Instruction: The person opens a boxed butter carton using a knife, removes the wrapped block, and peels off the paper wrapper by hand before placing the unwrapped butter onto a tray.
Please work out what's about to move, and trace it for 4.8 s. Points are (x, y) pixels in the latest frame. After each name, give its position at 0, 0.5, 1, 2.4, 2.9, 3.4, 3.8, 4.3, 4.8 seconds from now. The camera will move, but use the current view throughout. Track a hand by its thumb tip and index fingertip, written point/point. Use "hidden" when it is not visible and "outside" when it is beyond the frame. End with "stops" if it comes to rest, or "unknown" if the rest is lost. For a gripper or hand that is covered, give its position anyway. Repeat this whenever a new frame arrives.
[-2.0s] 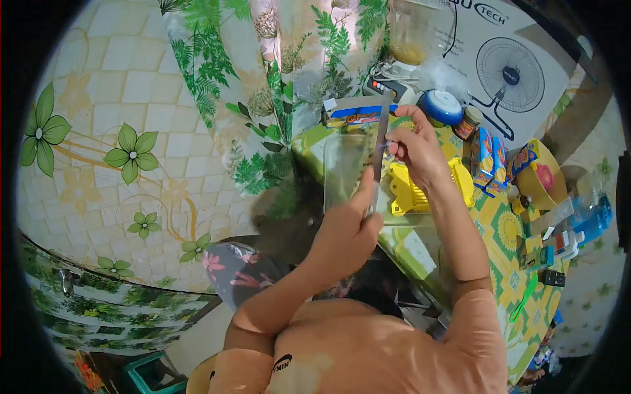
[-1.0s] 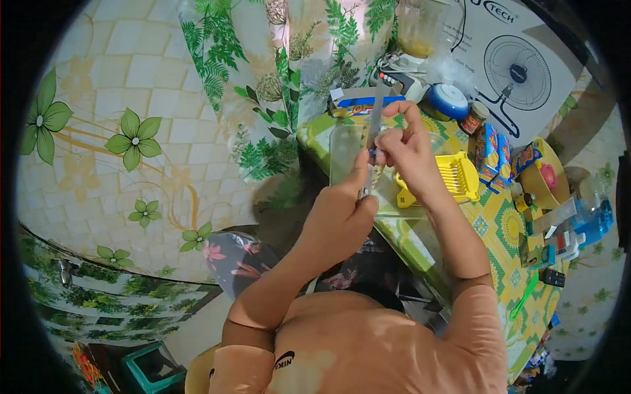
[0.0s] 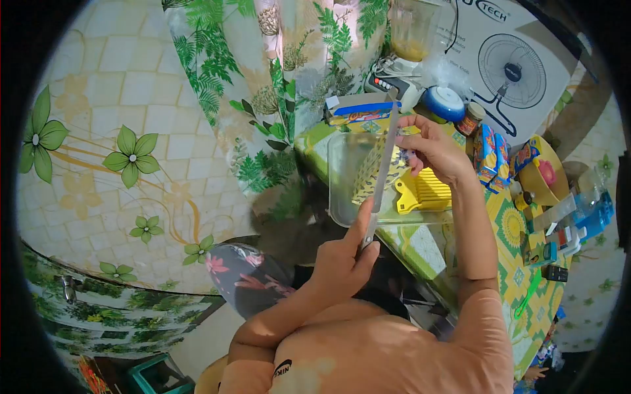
metal kitchen knife: (383, 175) (378, 173) (385, 173) (390, 175) (382, 165) (390, 166) (390, 170) (377, 161) (382, 167)
yellow butter block in patterned wrapper: (379, 171) (398, 169) (400, 169) (387, 178) (385, 180) (392, 177) (390, 175) (380, 175) (386, 172)
left hand: (372, 249)/(363, 201) (370, 247)/(359, 200) (371, 241)/(363, 194) (380, 234)/(369, 185) (375, 226)/(366, 180) (382, 222)/(372, 180) (381, 226)/(370, 176) (376, 223)/(364, 175) (378, 236)/(368, 191)
right hand: (399, 142)/(397, 127) (406, 145)/(407, 124) (409, 147)/(416, 132) (394, 141)/(395, 114) (387, 147)/(384, 119) (395, 146)/(392, 121) (394, 150)/(391, 118) (383, 156)/(379, 122) (390, 145)/(390, 116)

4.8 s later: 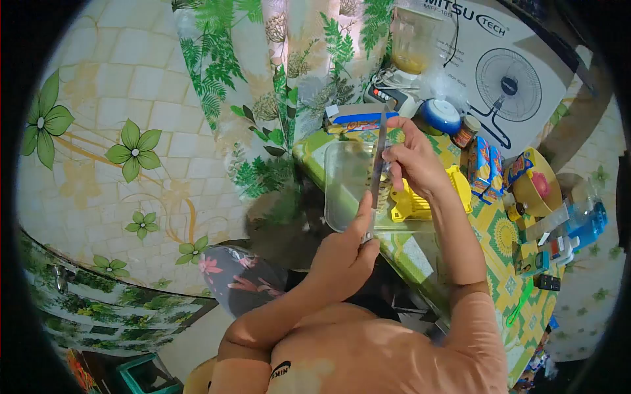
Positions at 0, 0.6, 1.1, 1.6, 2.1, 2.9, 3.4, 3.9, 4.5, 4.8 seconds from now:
metal kitchen knife: (377, 172) (374, 164) (367, 163) (340, 154) (342, 152) (354, 142) stops
yellow butter block in patterned wrapper: (381, 179) (379, 184) (376, 182) (385, 174) (390, 173) (390, 172) (390, 173) (391, 171) (387, 167) (375, 166)
left hand: (371, 240)/(363, 197) (371, 217)/(363, 176) (361, 219)/(358, 180) (327, 204)/(325, 165) (320, 178)/(326, 160) (338, 175)/(337, 163) (336, 178)/(332, 176) (289, 182)/(289, 177) (389, 200)/(364, 134) (389, 196)/(370, 148)
right hand: (386, 153)/(386, 126) (384, 156)/(380, 129) (385, 164)/(381, 132) (406, 154)/(398, 129) (413, 152)/(404, 131) (409, 153)/(404, 137) (408, 152)/(402, 139) (405, 153)/(400, 139) (404, 154)/(396, 135) (392, 152)/(386, 133)

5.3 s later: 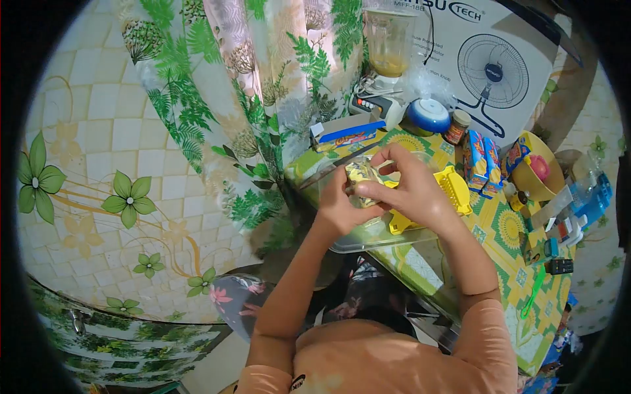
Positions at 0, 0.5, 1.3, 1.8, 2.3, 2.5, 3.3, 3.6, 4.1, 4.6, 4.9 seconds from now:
yellow butter block in patterned wrapper: (363, 180) (365, 187) (373, 199) (367, 197) (370, 197) (370, 204) (368, 206) (367, 208) (358, 207) (363, 207) (365, 205)
small piece of clear printed wrapper: hidden (378, 162) (385, 167) (394, 158) (398, 165) (419, 142) (402, 131) hidden hidden hidden hidden
left hand: (388, 210)/(360, 166) (385, 211)/(358, 169) (386, 231)/(371, 179) (373, 217)/(352, 159) (376, 211)/(356, 168) (371, 221)/(355, 176) (367, 225)/(353, 185) (368, 229)/(355, 188) (359, 225)/(344, 186) (365, 225)/(352, 190) (367, 222)/(354, 191)
right hand: (367, 177)/(381, 168) (382, 153)/(387, 161) (383, 151)/(390, 148) (395, 133)/(396, 138) (399, 146)/(406, 149) (423, 134)/(428, 136) (409, 133)/(407, 127) (360, 106)/(367, 105) (357, 146)/(358, 123) (423, 194)/(428, 166) (430, 195)/(436, 169)

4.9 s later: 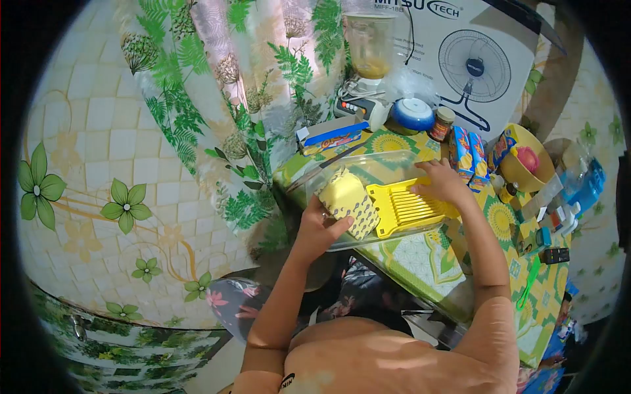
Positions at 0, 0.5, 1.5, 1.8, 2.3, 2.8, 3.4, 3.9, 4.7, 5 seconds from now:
metal kitchen knife: (326, 163) (326, 163) (326, 163) (326, 163) (326, 163) (326, 163) (313, 172) (320, 163) (396, 193) (394, 76)
yellow butter block in patterned wrapper: (348, 203) (345, 203) (345, 203) (346, 203) (343, 202) (335, 203) (294, 241) (275, 250) (259, 270) (264, 272)
yellow plastic grater: (409, 206) (420, 198) (401, 131) stops
clear plastic tray: (373, 200) (373, 200) (373, 200) (373, 200) (373, 200) (373, 200) (373, 200) (373, 200) (366, 187) (364, 155)
open blue butter carton: (332, 135) (332, 135) (332, 135) (332, 135) (332, 135) (332, 135) (332, 135) (326, 138) (307, 165) (307, 165)
left hand: (351, 219)/(337, 189) (345, 218)/(331, 188) (347, 219)/(332, 189) (348, 218)/(333, 190) (346, 217)/(329, 185) (341, 213)/(319, 186) (281, 244)/(276, 223) (263, 257)/(257, 232) (235, 279)/(233, 250) (243, 280)/(241, 252)
right hand: (415, 191)/(420, 166) (424, 183)/(435, 173) (415, 127)/(424, 115) (422, 127)/(431, 113) (364, 224)/(354, 171) (357, 205)/(349, 169) (319, 183)/(306, 168) (322, 171)/(313, 161) (384, 209)/(384, 191) (382, 105)/(382, 108)

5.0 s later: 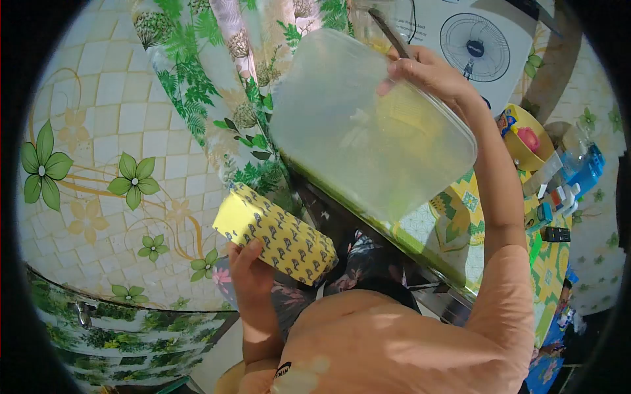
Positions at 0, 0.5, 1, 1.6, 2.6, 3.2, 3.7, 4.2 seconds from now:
metal kitchen knife: (399, 47) (400, 94) (443, 74) (390, 208) (410, 154) (418, 101) (439, 145) (391, 197)
clear plastic tray: (370, 126) (372, 172) (400, 142) (378, 177) (364, 142) (380, 163) (367, 125) (364, 173)
open blue butter carton: (327, 113) (327, 113) (327, 113) (327, 113) (334, 99) (338, 113) stops
right hand: (390, 73)/(389, 76) (394, 109)/(394, 122) (429, 92)/(429, 95) (371, 225)/(366, 213) (390, 171)/(386, 145) (404, 117)/(405, 121) (429, 153)/(434, 131) (368, 219)/(368, 204)

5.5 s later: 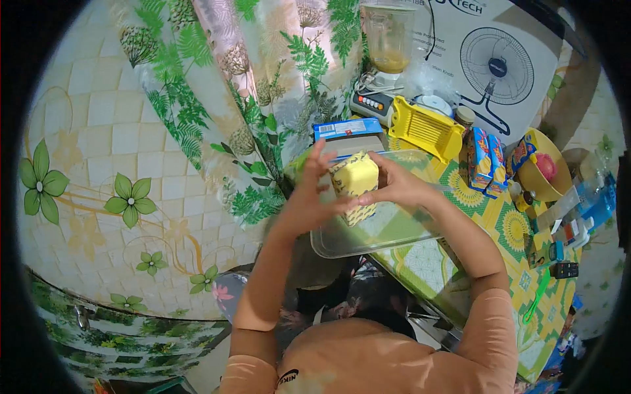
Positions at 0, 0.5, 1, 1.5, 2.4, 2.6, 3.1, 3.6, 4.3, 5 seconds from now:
yellow butter block in patterned wrapper: (356, 187) (355, 193) (355, 192) (354, 192) (359, 195) (362, 197) (363, 191) (360, 194) (362, 197) (366, 198)
left hand: (351, 199)/(326, 147) (338, 174)/(333, 164) (337, 169)/(333, 163) (330, 163)/(326, 164) (340, 167)/(337, 170) (345, 168)/(342, 169) (353, 157)/(352, 155) (364, 168)/(359, 161) (364, 162)/(359, 159) (370, 173)/(360, 168)
right hand: (361, 204)/(351, 166) (357, 208)/(350, 171) (357, 207)/(348, 168) (358, 208)/(347, 170) (373, 163)/(365, 159) (377, 164)/(374, 164) (378, 153)/(375, 155) (376, 158)/(372, 159) (382, 169)/(389, 166) (385, 171)/(392, 168)

